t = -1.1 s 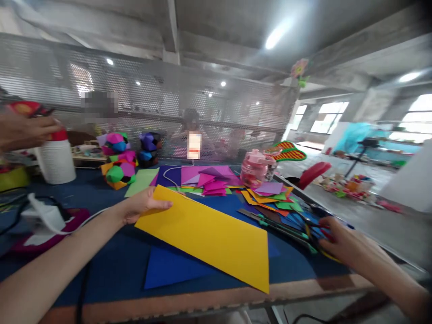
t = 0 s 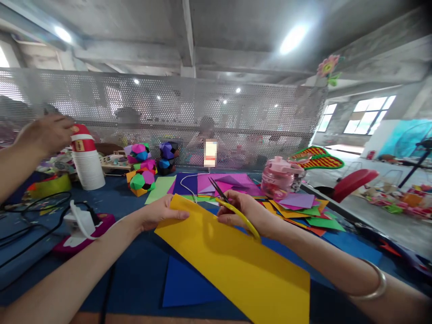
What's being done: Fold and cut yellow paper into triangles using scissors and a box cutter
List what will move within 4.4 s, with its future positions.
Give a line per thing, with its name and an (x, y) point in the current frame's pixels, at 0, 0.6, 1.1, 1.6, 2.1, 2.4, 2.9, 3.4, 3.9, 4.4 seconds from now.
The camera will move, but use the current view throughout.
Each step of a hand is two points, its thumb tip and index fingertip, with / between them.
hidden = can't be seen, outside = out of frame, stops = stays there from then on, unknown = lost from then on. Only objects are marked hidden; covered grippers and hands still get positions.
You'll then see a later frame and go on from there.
yellow paper strip: (233, 261) (234, 261) (232, 247) (242, 221) (227, 251) (218, 235) (218, 229) (215, 225) stops
yellow paper strip: hidden hidden hidden (188, 258) (194, 267) stops
yellow-handled scissors: (231, 206) (227, 206) (240, 198) (257, 187) (240, 201) (239, 197) (251, 184) (231, 198) stops
left hand: (192, 217)/(197, 212) (195, 214)/(193, 210) (197, 205)/(191, 208) (186, 211)/(180, 200) (205, 214)/(207, 210) (198, 204)/(198, 196) (188, 196)/(190, 186) stops
right hand: (218, 219)/(222, 208) (218, 217)/(222, 207) (227, 203)/(232, 196) (243, 185)/(249, 179) (224, 205)/(228, 199) (227, 201)/(230, 193) (244, 189)/(246, 188) (230, 210)/(230, 203) (235, 209)/(232, 201) (238, 207)/(233, 201)

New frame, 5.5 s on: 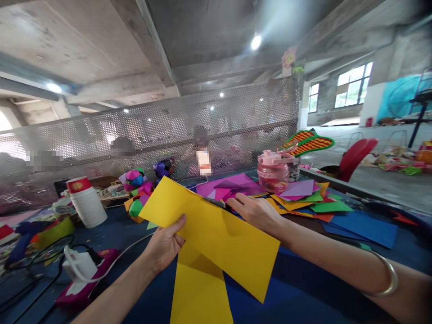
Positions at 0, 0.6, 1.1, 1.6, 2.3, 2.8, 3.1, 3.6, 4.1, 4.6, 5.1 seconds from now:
yellow paper strip: (213, 236) (218, 244) (219, 244) (225, 249) (226, 252) (230, 256) (231, 257) (232, 258) (231, 257) (237, 262) (238, 263)
left hand: (187, 215)/(182, 201) (191, 218)/(186, 205) (190, 219)/(186, 205) (194, 221)/(189, 208) (197, 223)/(191, 210) (199, 225)/(194, 211) (201, 227)/(195, 214) (201, 227)/(196, 214) (202, 228)/(196, 213) (206, 232)/(199, 218) (205, 232)/(199, 217)

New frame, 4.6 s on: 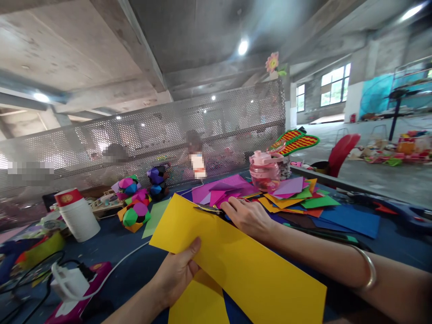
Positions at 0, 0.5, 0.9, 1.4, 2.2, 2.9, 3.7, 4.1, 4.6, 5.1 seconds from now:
yellow paper strip: (233, 265) (233, 265) (234, 265) (240, 268) (241, 266) (243, 265) (215, 268) (235, 278) (245, 276) (254, 278)
yellow-handled scissors: (218, 212) (218, 212) (218, 212) (217, 213) (219, 213) (219, 214) (218, 216) (213, 223) stops
left hand: (200, 237)/(194, 222) (200, 236)/(194, 222) (200, 236)/(194, 222) (204, 240)/(198, 224) (204, 241)/(200, 226) (205, 241)/(200, 226) (167, 210)/(169, 195) (188, 232)/(189, 227) (188, 226)/(193, 227) (191, 227)/(197, 228)
right hand: (226, 212)/(225, 210) (225, 213)/(226, 211) (225, 211)/(225, 209) (226, 211)/(225, 209) (230, 208)/(226, 209) (230, 211)/(227, 212) (218, 220)/(226, 217) (223, 221)/(223, 222) (226, 222)/(222, 219) (223, 227)/(221, 220)

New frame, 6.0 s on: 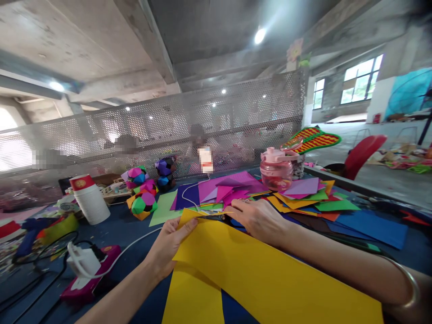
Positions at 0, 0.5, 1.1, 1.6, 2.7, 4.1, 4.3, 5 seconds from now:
left hand: (199, 218)/(205, 218) (200, 220)/(206, 219) (201, 221)/(207, 222) (201, 222)/(202, 230) (202, 223)/(206, 225) (201, 221)/(206, 228) (196, 217)/(201, 213) (199, 219)/(198, 226)
right hand: (231, 227)/(227, 216) (235, 221)/(230, 216) stops

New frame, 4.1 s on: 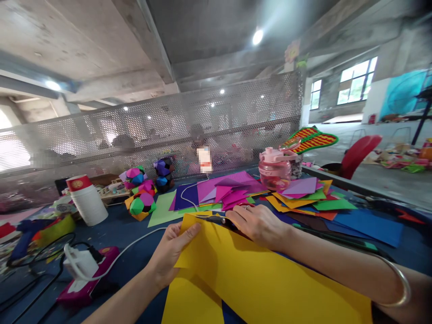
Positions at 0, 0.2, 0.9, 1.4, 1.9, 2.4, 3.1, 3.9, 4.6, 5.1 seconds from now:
left hand: (201, 222)/(205, 228) (195, 217)/(200, 213) (199, 219)/(197, 226) (202, 221)/(204, 218) (201, 222)/(205, 218) (201, 223)/(205, 220) (202, 223)/(207, 220) (203, 223)/(206, 226) (201, 222)/(202, 234) unknown
right hand: (235, 216)/(231, 219) (235, 217)/(231, 219) (235, 217)/(228, 217) (226, 224)/(225, 218) (225, 228)/(227, 220) (225, 236)/(225, 222) (232, 227)/(231, 225) (231, 225)/(232, 226) (221, 224)/(230, 219) (226, 224)/(228, 218)

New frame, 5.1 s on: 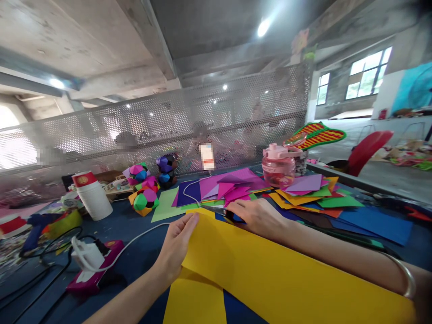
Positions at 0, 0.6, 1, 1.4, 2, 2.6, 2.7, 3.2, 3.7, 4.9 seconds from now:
yellow paper strip: (267, 279) (272, 281) (272, 282) (270, 283) (270, 283) (270, 284) (245, 289) (242, 189) (217, 201) (226, 238)
yellow-handled scissors: (225, 212) (222, 219) (222, 220) (222, 221) (222, 221) (235, 199) (241, 194) (254, 206) (269, 219) hidden
right hand: (228, 220)/(230, 214) (232, 225)/(227, 217) (233, 225)/(229, 219) (234, 225)/(231, 223) (236, 224)/(234, 224) (236, 203)/(240, 200) (243, 197)/(245, 195) (236, 215)/(236, 206) (216, 235)/(210, 237) (279, 247)/(251, 237)

